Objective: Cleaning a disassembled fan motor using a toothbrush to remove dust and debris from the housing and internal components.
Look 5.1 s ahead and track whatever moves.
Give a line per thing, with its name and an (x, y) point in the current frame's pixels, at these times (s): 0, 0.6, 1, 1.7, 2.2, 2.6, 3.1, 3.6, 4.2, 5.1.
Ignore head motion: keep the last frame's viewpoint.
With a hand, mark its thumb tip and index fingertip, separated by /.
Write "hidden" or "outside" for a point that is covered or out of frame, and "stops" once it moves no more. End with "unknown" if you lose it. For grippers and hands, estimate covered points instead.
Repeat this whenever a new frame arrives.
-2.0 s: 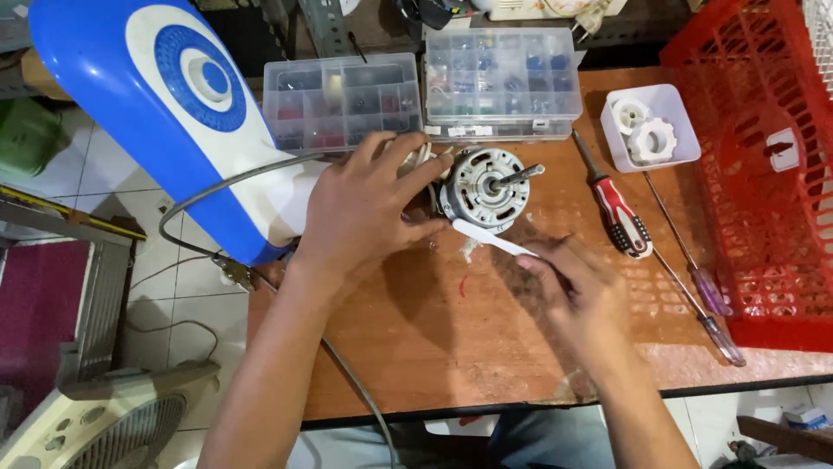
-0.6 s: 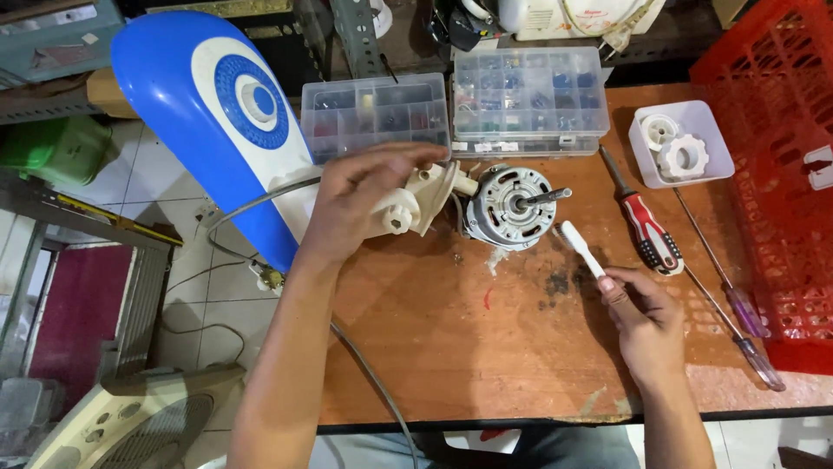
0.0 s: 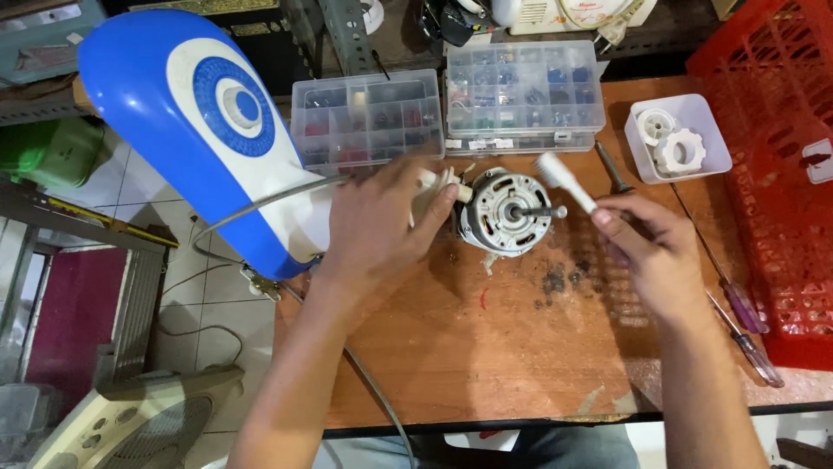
white toothbrush: (582, 199) (535, 226) (557, 234) (584, 258) (539, 250) (574, 246) (583, 259) (543, 264) (587, 269) (582, 299)
blue and white fan body with motor: (302, 208) (329, 169) (335, 167) (314, 192) (312, 195) (312, 193) (312, 192) (312, 196) (308, 237) (322, 253)
left hand: (452, 188)/(424, 182) (463, 203)/(444, 219) (464, 203)/(445, 218) (459, 222)/(454, 209) (453, 224)/(455, 204) (449, 229)/(447, 216) (451, 229)/(448, 216) (450, 230)/(455, 197) (454, 315)/(434, 272) (478, 321)/(429, 281)
right hand: (600, 224)/(589, 218) (558, 228)/(548, 221) (591, 244)/(574, 243) (607, 278)/(597, 266) (576, 246)/(564, 244) (598, 255)/(600, 244) (599, 261)/(581, 292) (565, 283)/(558, 269) (630, 286)/(617, 286) (603, 309)/(602, 301)

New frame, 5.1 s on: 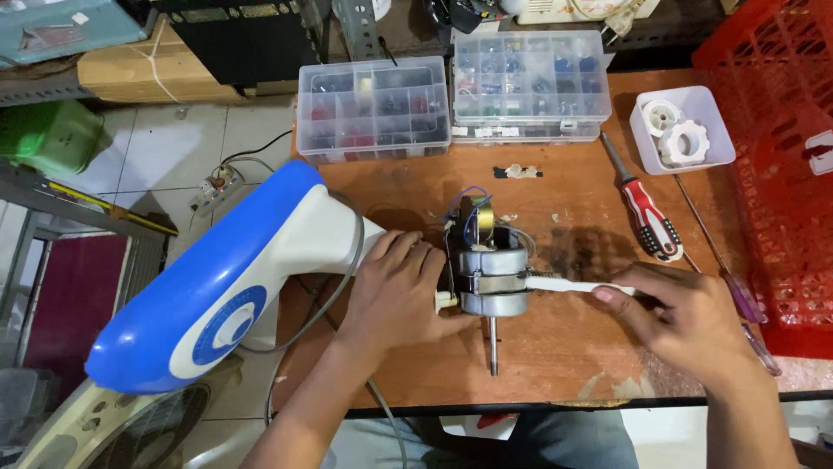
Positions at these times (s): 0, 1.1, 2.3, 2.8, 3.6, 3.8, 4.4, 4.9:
white toothbrush: (582, 287) (570, 278) (568, 295) (609, 287) (495, 322) (563, 321) (563, 310) (595, 268)
blue and white fan body with motor: (325, 237) (342, 221) stops
left hand: (478, 307)/(431, 268) (493, 310)/(443, 260) (488, 317)/(450, 242) (483, 312)/(446, 255) (409, 267)/(447, 241) (463, 306)/(450, 247) (430, 251)/(441, 235) (452, 231)/(432, 241)
right hand: (603, 296)/(601, 289) (587, 294)/(572, 289) (588, 306)/(586, 297) (633, 303)/(622, 300) (505, 362)/(501, 343) (571, 350)/(555, 369) (575, 338)/(564, 355) (601, 282)/(586, 320)

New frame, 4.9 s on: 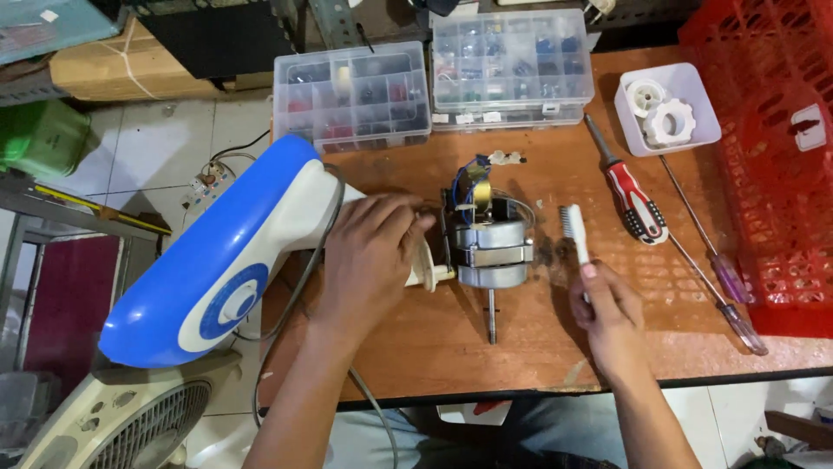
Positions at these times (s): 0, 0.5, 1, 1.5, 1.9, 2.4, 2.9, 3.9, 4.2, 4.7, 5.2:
white toothbrush: (581, 250) (593, 272) (609, 267) (582, 362) (589, 361) (573, 295) (558, 266) (573, 267) (581, 267) (556, 299) (548, 322)
blue and white fan body with motor: (316, 208) (325, 209) (321, 187) (330, 229) (342, 237) (337, 235) (333, 232) stops
left hand: (431, 218)/(412, 229) (496, 204)/(448, 150) (480, 188)/(438, 127) (494, 281)/(479, 276) (504, 325)/(503, 322) (475, 341)/(475, 329) (473, 312)/(486, 280) (466, 314)/(463, 314) (464, 316)/(461, 313) (453, 302)/(456, 276) (443, 297)/(455, 278)
right hand: (587, 264)/(572, 303) (603, 296)/(593, 302) (618, 285)/(629, 319) (589, 379)/(581, 371) (598, 376)/(587, 363) (610, 297)/(594, 273) (581, 262)/(633, 247) (612, 279)/(604, 266) (617, 277)/(607, 263) (594, 308)/(584, 291) (583, 325)/(576, 310)

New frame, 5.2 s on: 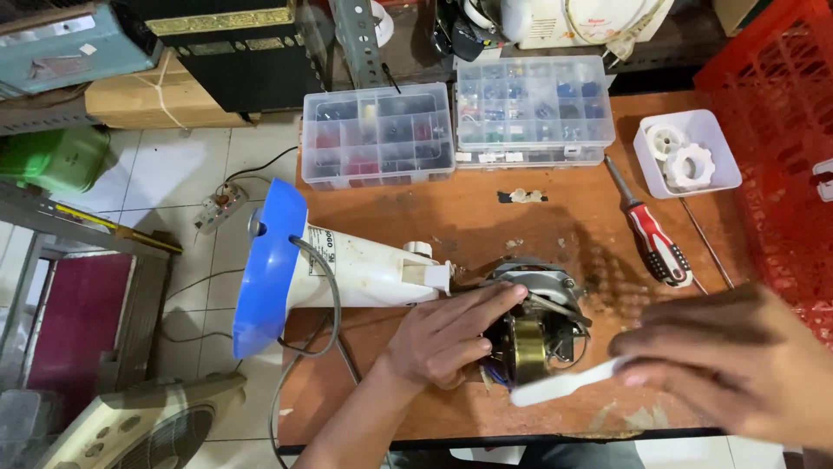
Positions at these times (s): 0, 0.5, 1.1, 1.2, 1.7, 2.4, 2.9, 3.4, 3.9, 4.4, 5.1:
white toothbrush: (583, 378) (681, 238) (612, 266) (617, 268) (592, 268) (475, 346) (451, 368) (473, 369) (500, 350) (551, 356) (626, 245)
blue and white fan body with motor: (364, 274) (364, 272) (400, 295) (402, 302) (403, 312) (418, 317) (444, 307) (454, 306) (460, 312) (461, 313) (433, 356)
left hand: (478, 350)/(486, 328) (484, 357)/(483, 333) (531, 354)/(541, 358) (535, 358)/(548, 363) (395, 380)/(318, 256) (400, 368)/(372, 288) (424, 363)/(406, 283) (428, 373)/(408, 293) (428, 374)/(409, 303) (433, 378)/(411, 305) (412, 452)/(397, 428)
right hand: (621, 385)/(611, 366) (706, 259)/(704, 288) (593, 363)/(553, 274) (584, 363)/(555, 276) (588, 350)/(562, 246) (494, 369)/(454, 383) (467, 407)/(452, 432) (484, 405)/(480, 437) (505, 388)/(496, 405) (587, 397)/(570, 385) (647, 271)/(644, 265)

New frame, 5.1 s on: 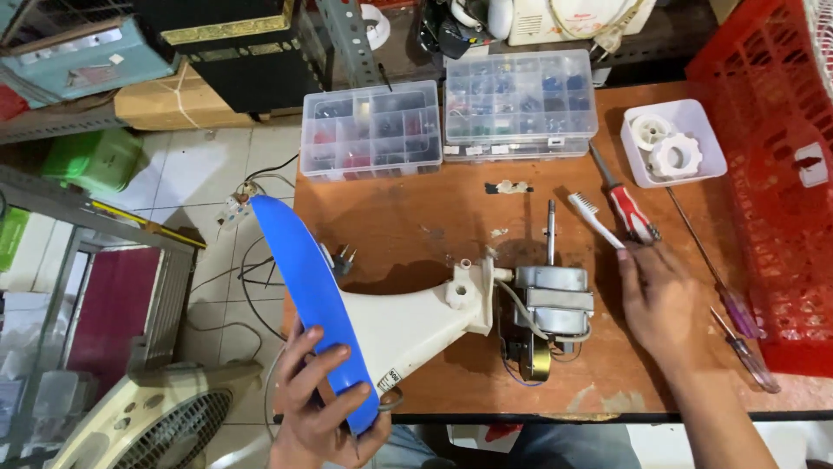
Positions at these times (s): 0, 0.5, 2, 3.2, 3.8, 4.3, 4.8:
white toothbrush: (604, 231) (597, 264) (623, 281) (614, 266) (612, 242) (559, 262) (587, 251)
blue and white fan body with motor: (404, 326) (399, 319) (389, 309) (335, 272) (332, 262) stops
left hand: (380, 410)/(365, 387) (372, 405)/(357, 379) (448, 360)/(404, 274) (443, 282)/(432, 229) (470, 285)/(428, 215) (468, 280)/(430, 219) (473, 278)/(431, 216)
right hand: (625, 256)/(625, 251) (618, 287)/(602, 258) (509, 331)/(570, 266) (630, 283)/(625, 267) (625, 257)/(620, 243) (572, 275)/(561, 254) (605, 261)/(596, 251)

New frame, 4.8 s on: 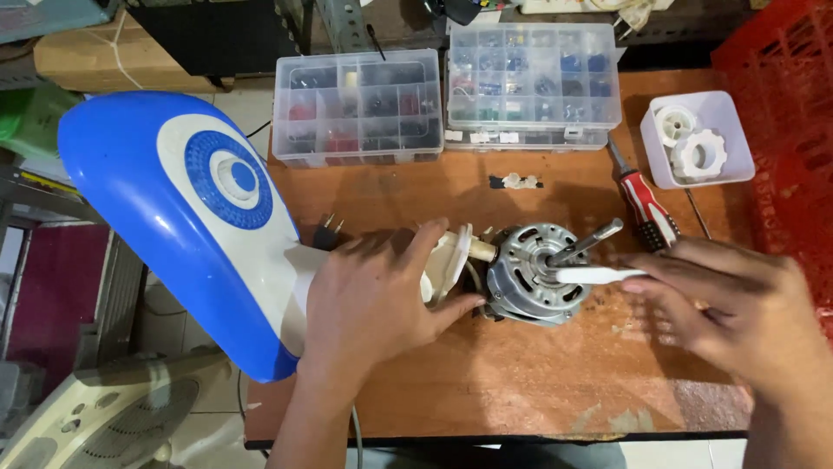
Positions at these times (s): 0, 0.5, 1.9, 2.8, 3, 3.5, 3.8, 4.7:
white toothbrush: (618, 275) (620, 288) (619, 295) (652, 269) (634, 285) (616, 282) (565, 290) (566, 294)
right hand: (637, 286)/(627, 274) (633, 310)/(625, 287) (635, 305)/(616, 285) (656, 286)/(671, 305) (646, 290)/(636, 276) (627, 292)/(604, 263) (597, 306)/(578, 274) (591, 348)/(574, 305)

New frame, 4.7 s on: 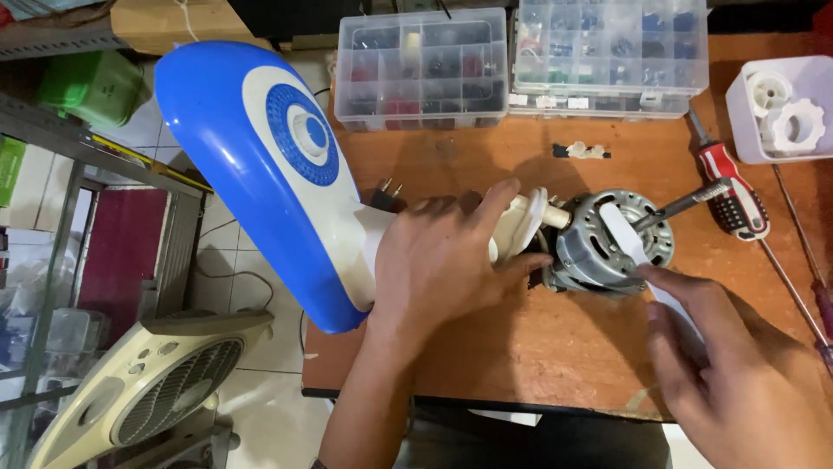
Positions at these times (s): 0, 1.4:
right hand: (667, 317)/(650, 273) (657, 343)/(647, 293)

